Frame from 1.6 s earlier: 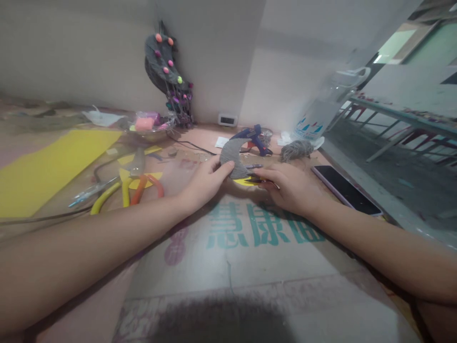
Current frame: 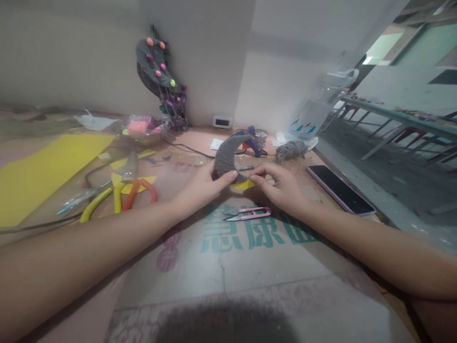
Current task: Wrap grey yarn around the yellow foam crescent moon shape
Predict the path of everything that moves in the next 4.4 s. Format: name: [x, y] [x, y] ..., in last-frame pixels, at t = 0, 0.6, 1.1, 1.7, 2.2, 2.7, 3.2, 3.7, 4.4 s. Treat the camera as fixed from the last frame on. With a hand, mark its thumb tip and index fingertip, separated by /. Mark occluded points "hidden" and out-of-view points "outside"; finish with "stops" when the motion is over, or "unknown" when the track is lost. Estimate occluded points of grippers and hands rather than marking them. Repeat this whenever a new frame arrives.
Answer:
pink thread snips: [248, 214] [248, 214] [248, 214] [248, 214] [248, 214] [248, 214] [240, 211] [257, 180] [256, 181]
left hand: [238, 172]/[237, 168] [241, 177]/[242, 175] [232, 165]/[230, 166] [230, 163]/[229, 163] [231, 164]/[230, 166] [231, 165]/[232, 164] [233, 165]/[231, 166] [229, 157]/[235, 161] [230, 161]/[235, 163]
right hand: [252, 176]/[251, 180] [254, 172]/[252, 177] [242, 219]/[243, 215] [319, 199]/[295, 201] [288, 148]/[293, 157] unknown

